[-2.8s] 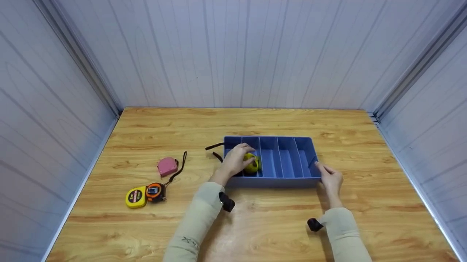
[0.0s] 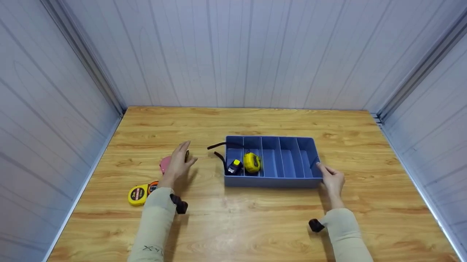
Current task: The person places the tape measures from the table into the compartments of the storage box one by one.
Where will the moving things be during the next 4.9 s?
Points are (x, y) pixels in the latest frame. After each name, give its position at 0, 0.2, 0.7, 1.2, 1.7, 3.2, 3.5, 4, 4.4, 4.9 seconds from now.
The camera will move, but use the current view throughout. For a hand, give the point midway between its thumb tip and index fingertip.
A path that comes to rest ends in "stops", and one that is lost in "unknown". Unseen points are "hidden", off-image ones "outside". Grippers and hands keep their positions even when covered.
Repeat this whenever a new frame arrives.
pink tape measure: (166, 164) (166, 164) (169, 164) (172, 164) (173, 163) (175, 158) (177, 157) (182, 156) (186, 158) (195, 158)

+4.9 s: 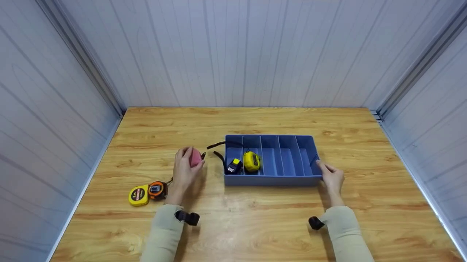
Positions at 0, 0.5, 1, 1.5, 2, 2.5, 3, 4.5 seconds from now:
pink tape measure: (194, 158) (202, 157) (210, 157) (216, 158) (224, 158) (230, 158) (239, 158) (263, 156)
left hand: (195, 152) (204, 151) (212, 151) (218, 152) (226, 153) (233, 152) (242, 151) (266, 151)

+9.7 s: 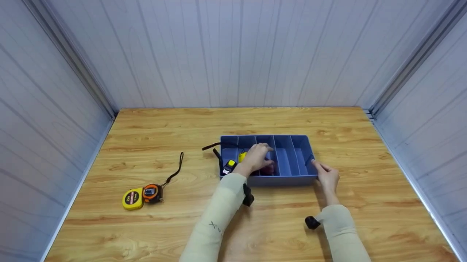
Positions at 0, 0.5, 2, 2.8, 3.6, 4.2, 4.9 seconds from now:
left hand: (271, 155) (272, 153) (248, 157) (231, 160) (206, 167) (185, 171) (165, 180)

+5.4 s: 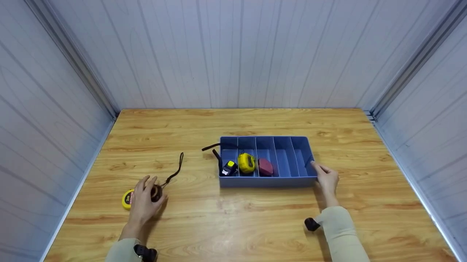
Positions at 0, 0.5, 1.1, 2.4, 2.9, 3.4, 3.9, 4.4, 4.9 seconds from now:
orange and black tape measure: (154, 193) (153, 193) (154, 193) (160, 187) (169, 182) (176, 181) (185, 178) (195, 176) (205, 174)
left hand: (159, 185) (158, 188) (157, 189) (164, 182) (172, 178) (179, 177) (188, 175) (198, 173) (208, 171)

